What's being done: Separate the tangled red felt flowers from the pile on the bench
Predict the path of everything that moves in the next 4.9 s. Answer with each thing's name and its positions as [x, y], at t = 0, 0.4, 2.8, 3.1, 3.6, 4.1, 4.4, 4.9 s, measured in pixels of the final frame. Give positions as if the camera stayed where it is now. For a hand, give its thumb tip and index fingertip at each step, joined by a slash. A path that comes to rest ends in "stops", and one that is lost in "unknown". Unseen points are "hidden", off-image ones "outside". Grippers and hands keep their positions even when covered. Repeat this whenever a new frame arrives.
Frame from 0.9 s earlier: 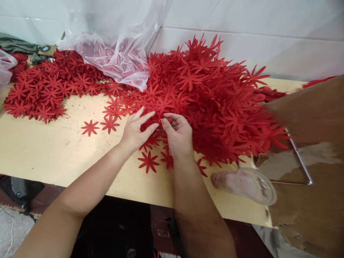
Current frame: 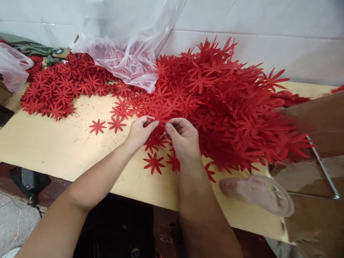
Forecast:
stack of red felt flowers: [162, 125] [148, 120] hidden [176, 129] [176, 126] [175, 123] [175, 121] [171, 124]
left hand: [159, 121]/[157, 123] [151, 123]/[148, 113] [205, 109]/[182, 96] [186, 92]/[164, 87] [203, 104]/[179, 92] [188, 90]/[176, 90] [158, 90]/[174, 92] [164, 117]/[165, 120]
right hand: [163, 123]/[166, 123] [177, 121]/[180, 119] [229, 120]/[189, 104] [226, 116]/[184, 97] [228, 120]/[193, 97] [190, 113]/[185, 103] [184, 114]/[184, 110] [181, 113]/[176, 113]

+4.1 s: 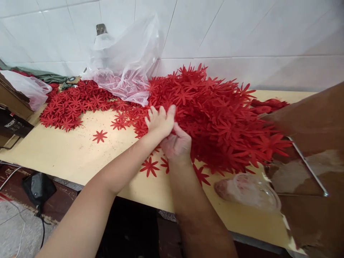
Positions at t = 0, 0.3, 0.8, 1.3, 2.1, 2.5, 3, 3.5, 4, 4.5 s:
stack of red felt flowers: [166, 130] [166, 128] [161, 130] [158, 132] [160, 128] [160, 130] [173, 133] [165, 130] [173, 132] [166, 131]
left hand: [173, 103]/[166, 103] [149, 104]/[163, 105] [156, 125]/[158, 128] [153, 120]/[150, 124] [156, 122]/[149, 129] [162, 128]/[153, 132] [160, 126]/[154, 131] [158, 122]/[154, 131] [160, 128]/[159, 127] [160, 124]/[154, 131]
right hand: [175, 120]/[171, 113] [173, 122]/[171, 118] [167, 121]/[164, 121] [157, 129]/[159, 127] [166, 129]/[167, 127] [158, 126]/[162, 127] [171, 123]/[175, 127] [160, 126]/[167, 128] [169, 125]/[173, 126] [157, 128]/[160, 126]

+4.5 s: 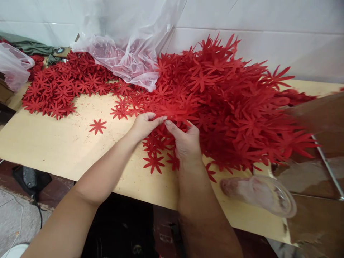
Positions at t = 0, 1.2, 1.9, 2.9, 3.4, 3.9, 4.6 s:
stack of red felt flowers: [177, 123] [172, 129] [175, 128] [186, 134] [178, 129] [173, 125] [180, 127]
left hand: [171, 115]/[162, 122] [157, 110]/[157, 99] [162, 114]/[157, 119] [161, 114]/[156, 116] [158, 109]/[152, 114] [166, 113]/[149, 120] [152, 100]/[147, 116]
right hand: [167, 120]/[170, 117] [188, 110]/[172, 116] [173, 117]/[176, 119] [185, 117]/[188, 119] [164, 122]/[167, 124] [168, 119]/[169, 116] [171, 118]/[175, 122]

